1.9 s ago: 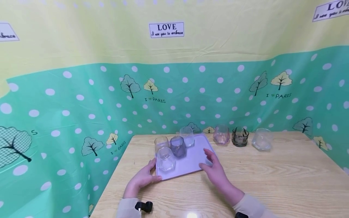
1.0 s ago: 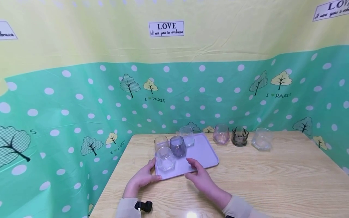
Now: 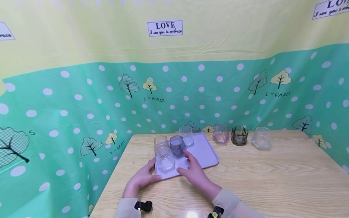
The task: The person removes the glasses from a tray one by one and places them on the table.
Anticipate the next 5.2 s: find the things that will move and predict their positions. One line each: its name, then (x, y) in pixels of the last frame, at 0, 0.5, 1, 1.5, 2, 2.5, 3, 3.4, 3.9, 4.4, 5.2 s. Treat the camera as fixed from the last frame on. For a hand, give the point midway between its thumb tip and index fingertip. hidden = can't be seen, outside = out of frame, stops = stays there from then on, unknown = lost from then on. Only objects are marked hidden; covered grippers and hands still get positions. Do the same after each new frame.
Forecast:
clear faceted glass: (165, 159) (165, 159) (165, 159) (164, 160) (164, 160) (165, 161) (167, 161) (167, 160) (173, 160) (188, 159) (195, 159)
right hand: (179, 161) (169, 164) (165, 161) (164, 160) (163, 160) (164, 160) (166, 159) (166, 159) (173, 161) (188, 158) (195, 157)

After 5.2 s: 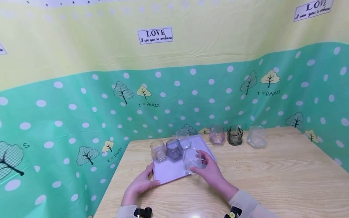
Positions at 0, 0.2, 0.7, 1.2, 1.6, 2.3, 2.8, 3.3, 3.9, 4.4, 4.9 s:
clear faceted glass: (193, 161) (195, 160) (203, 156) (213, 150) (219, 148) stops
right hand: (192, 160) (195, 158) (202, 153) (214, 148) (219, 146) (221, 147) (221, 147) (221, 147) (227, 139) (210, 146) (196, 149)

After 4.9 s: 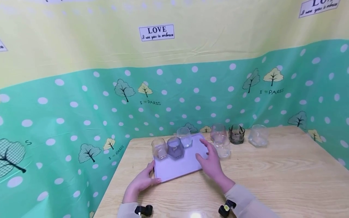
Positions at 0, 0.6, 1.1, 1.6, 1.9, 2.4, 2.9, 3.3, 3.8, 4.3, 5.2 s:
smoky gray faceted glass: (176, 148) (176, 148) (175, 147) (175, 147) (175, 148) (176, 149) (177, 150) (178, 150) (179, 151) (181, 152) (183, 155)
right hand: (197, 147) (179, 146) (176, 145) (174, 146) (174, 147) (174, 149) (175, 150) (176, 151) (177, 152) (179, 151) (181, 154)

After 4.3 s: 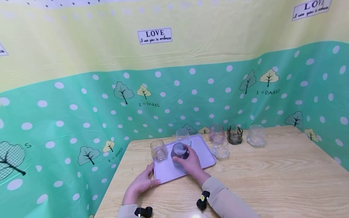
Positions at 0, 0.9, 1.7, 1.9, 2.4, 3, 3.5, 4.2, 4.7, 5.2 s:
smoky gray faceted glass: (180, 153) (182, 156) (194, 164) (199, 166) (214, 161) (226, 150) (240, 144) (242, 146) stops
right hand: (178, 152) (180, 155) (191, 164) (196, 165) (212, 158) (225, 148) (239, 142) (243, 144) stops

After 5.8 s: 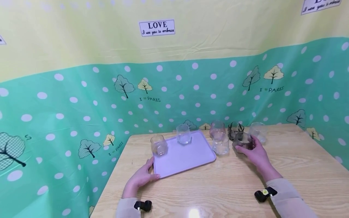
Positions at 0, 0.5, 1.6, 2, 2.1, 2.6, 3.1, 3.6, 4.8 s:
right hand: (245, 142) (247, 139) (200, 148) (187, 147) (186, 146) (183, 140) (183, 133) stops

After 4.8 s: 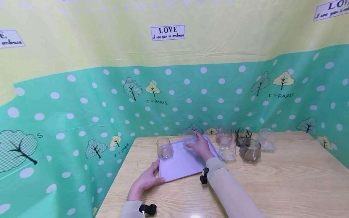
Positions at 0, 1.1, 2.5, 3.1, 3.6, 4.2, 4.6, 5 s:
clear bluish faceted glass: (190, 139) (191, 145) (211, 166) (230, 170) (245, 160) (251, 155) (260, 147) (267, 144)
right hand: (189, 138) (190, 142) (211, 160) (231, 164) (245, 157) (251, 151) (262, 145) (270, 142)

